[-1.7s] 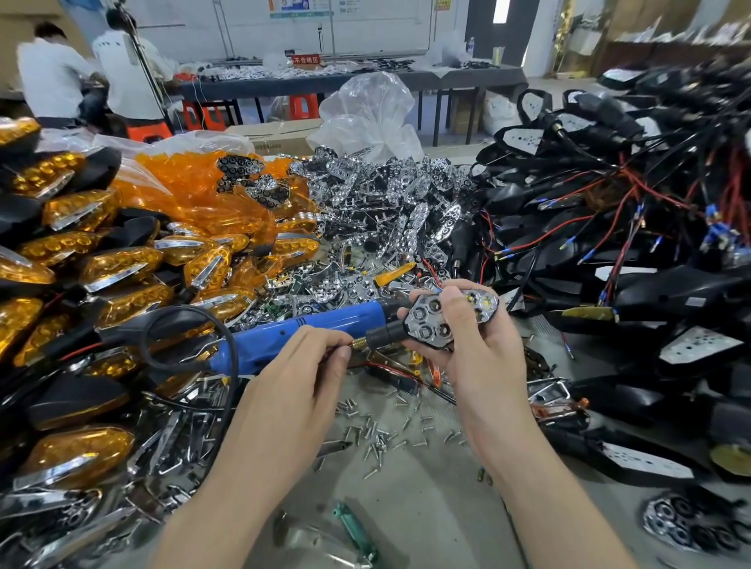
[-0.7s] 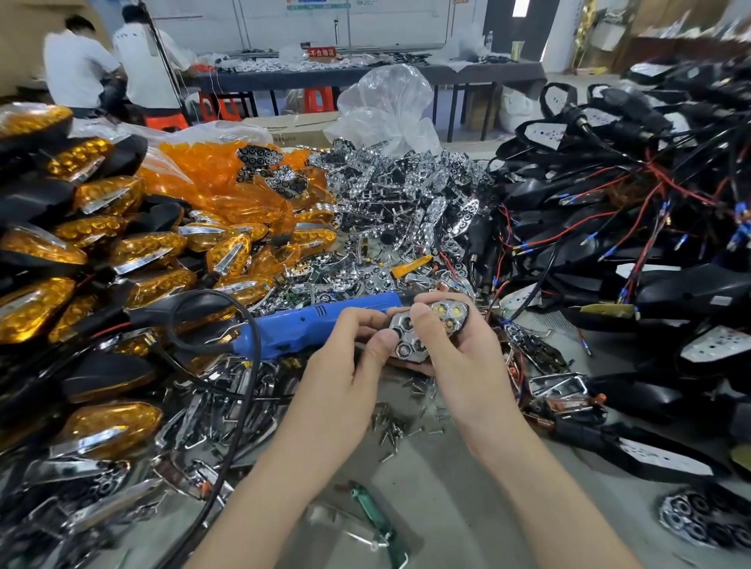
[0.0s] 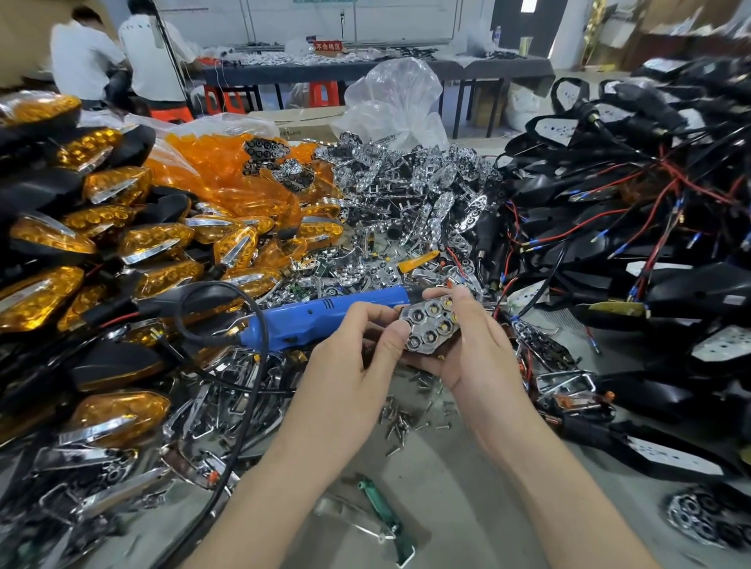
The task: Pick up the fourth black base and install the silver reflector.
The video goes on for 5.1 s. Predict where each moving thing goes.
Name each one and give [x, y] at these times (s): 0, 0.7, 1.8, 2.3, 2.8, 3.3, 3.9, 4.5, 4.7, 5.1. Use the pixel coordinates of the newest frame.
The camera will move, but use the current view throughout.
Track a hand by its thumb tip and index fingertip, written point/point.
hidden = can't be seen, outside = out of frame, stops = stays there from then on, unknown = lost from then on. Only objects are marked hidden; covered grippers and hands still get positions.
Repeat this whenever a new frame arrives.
black lamp base with wires: [422, 332] [453, 317] [449, 318] [417, 343] [412, 344] [461, 319] [461, 319] [458, 319] [455, 320] [462, 311]
silver reflector: [429, 324] [467, 308] [461, 309] [420, 336] [414, 338] [473, 311] [474, 311] [471, 311] [467, 312] [475, 301]
left hand: [404, 324]/[404, 328] [382, 352]/[383, 349] [367, 350]/[385, 336] [398, 339]/[414, 337] [393, 333]/[413, 344] [385, 349]/[389, 341] [383, 353]/[388, 348] [379, 353]/[384, 351] [375, 353]/[381, 352] [380, 354]/[392, 353]
right hand: [456, 286]/[417, 294] [497, 275]/[460, 279] [439, 310]/[443, 290] [431, 299]/[398, 310] [425, 302]/[396, 313] [494, 275]/[464, 285] [495, 275]/[466, 283] [487, 277]/[461, 286] [465, 283]/[455, 285] [439, 305]/[439, 291]

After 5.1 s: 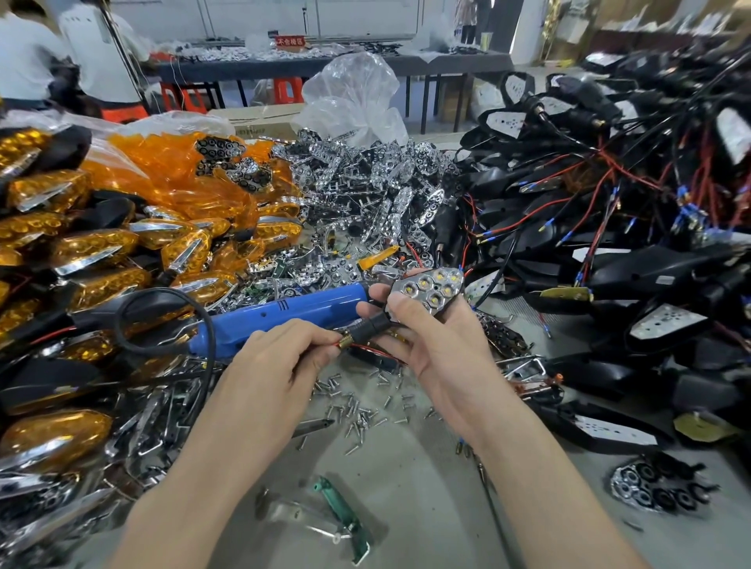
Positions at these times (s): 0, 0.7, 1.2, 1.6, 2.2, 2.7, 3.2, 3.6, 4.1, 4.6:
left hand: [334, 351]/[344, 349] [338, 350]/[348, 341] [335, 344]/[342, 341] [329, 343]/[331, 342] [321, 342]/[329, 342] [322, 345]/[331, 344] [337, 332]/[337, 334] [336, 334]/[328, 343] stops
right hand: [391, 298]/[391, 284] [392, 298]/[391, 282] [446, 261]/[388, 273] [399, 287]/[392, 278] [394, 291]/[387, 279] [395, 292]/[387, 277] [405, 284]/[396, 270] [397, 291]/[393, 274] stops

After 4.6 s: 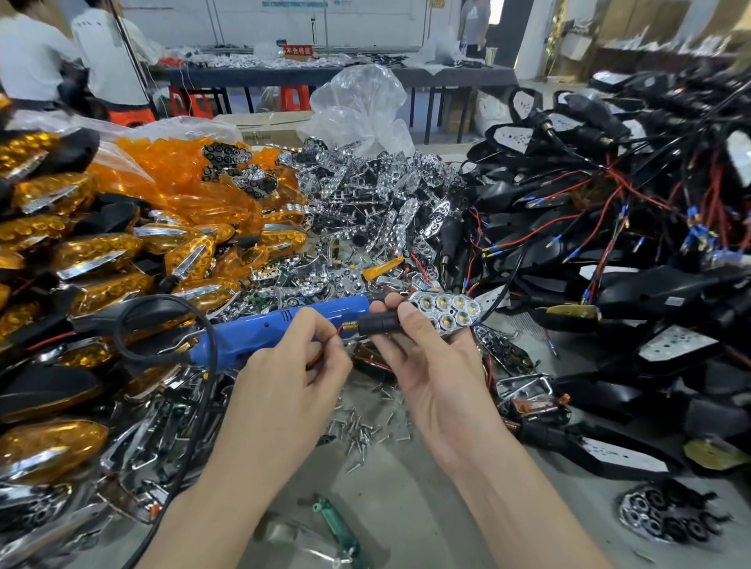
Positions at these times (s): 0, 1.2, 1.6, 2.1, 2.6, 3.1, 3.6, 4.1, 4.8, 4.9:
black lamp base with wires: [427, 317] [427, 316] [426, 315] [434, 310] [431, 311] [431, 313] [421, 319] [398, 337] [393, 343] [395, 342]
silver reflector: [442, 312] [440, 311] [439, 310] [447, 307] [445, 306] [444, 307] [431, 313] [398, 330] stops
left hand: [340, 343]/[330, 354] [349, 347]/[335, 356] [349, 347]/[339, 358] [349, 345]/[340, 348] [347, 344]/[340, 350] [344, 340]/[339, 350] [346, 347]/[337, 351] [375, 332]/[389, 318] [379, 335]/[404, 321] [380, 333]/[404, 313]
right hand: [403, 308]/[397, 290] [399, 311]/[400, 295] [399, 310]/[400, 294] [409, 304]/[413, 291] [404, 304]/[404, 286] [401, 306]/[403, 288] [463, 287]/[401, 292] [414, 294]/[378, 309] [402, 293]/[371, 314] [422, 288]/[376, 309]

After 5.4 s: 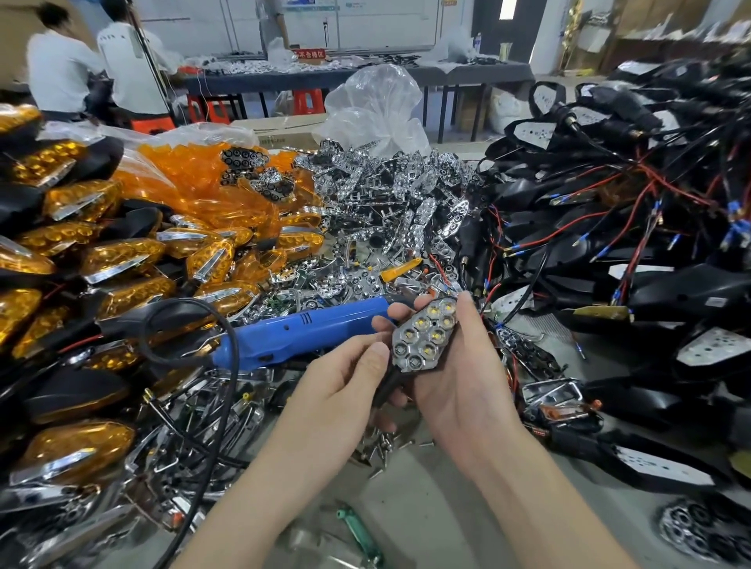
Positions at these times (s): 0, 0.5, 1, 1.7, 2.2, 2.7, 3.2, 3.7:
left hand: [382, 345]/[416, 342] [393, 357]/[416, 341] [402, 358]/[422, 347] [396, 360]/[421, 348] [399, 363]/[408, 324] [425, 326]/[446, 290] [436, 310]/[445, 304] [458, 306]/[437, 304]
right hand: [460, 291]/[417, 308] [460, 288]/[423, 307] [459, 290]/[423, 297] [461, 293]/[423, 301] [463, 293]/[416, 305] [450, 291]/[389, 303] [451, 295]/[396, 294] [452, 293]/[408, 287]

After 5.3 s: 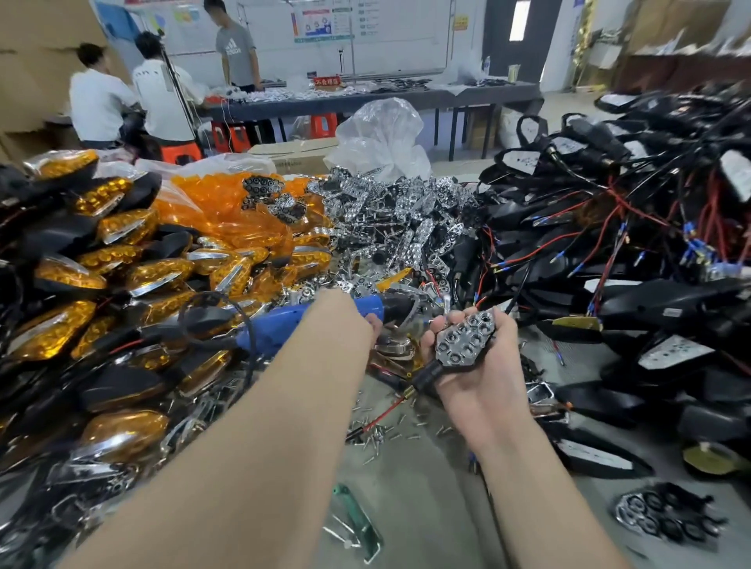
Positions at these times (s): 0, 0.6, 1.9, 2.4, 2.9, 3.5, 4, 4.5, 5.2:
black lamp base with wires: [458, 348] [462, 346] hidden hidden [484, 345] [465, 347] [480, 346] [453, 345] [448, 343]
silver reflector: [465, 339] [469, 337] hidden hidden [490, 335] [473, 339] [489, 339] [455, 337] [448, 334]
blue electric screwdriver: [323, 323] [263, 293] [262, 303] [287, 343] [297, 353] [253, 330] [283, 359] stops
left hand: [327, 293]/[335, 308] [242, 254]/[272, 258] [276, 267]/[282, 277] [282, 300]/[287, 311] [290, 311]/[295, 321] [273, 312]/[259, 309] [401, 403]/[400, 397] [458, 364]/[446, 329] [461, 354]/[445, 315]

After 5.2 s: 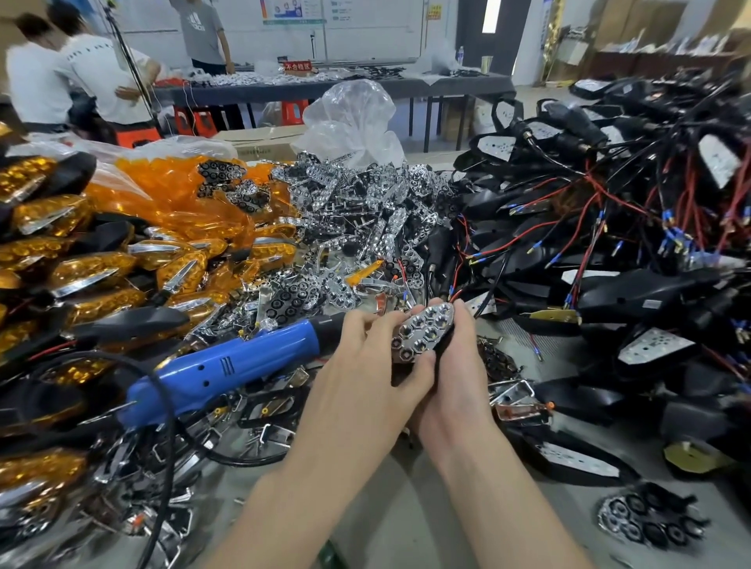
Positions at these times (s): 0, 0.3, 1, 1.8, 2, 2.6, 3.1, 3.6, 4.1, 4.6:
black lamp base with wires: [422, 340] [417, 339] [424, 336] [394, 325] [382, 326] [386, 330] stops
silver reflector: [421, 331] [415, 330] [350, 307] hidden hidden hidden hidden hidden hidden hidden
left hand: [436, 353]/[418, 310] [432, 353]/[404, 317] [363, 309]/[348, 270] [374, 359]/[381, 329] [355, 357]/[358, 327] [352, 358]/[364, 332] [354, 356]/[365, 326] [357, 359]/[367, 323] [358, 361]/[366, 325] [363, 365]/[364, 312]
right hand: [445, 296]/[412, 300] [447, 293]/[405, 297] [455, 294]/[428, 301] [390, 314]/[389, 295] [390, 309]/[376, 293] [396, 312]/[383, 303] [395, 314]/[383, 303] [399, 310]/[385, 299] [417, 297]/[388, 300] [424, 298]/[382, 300]

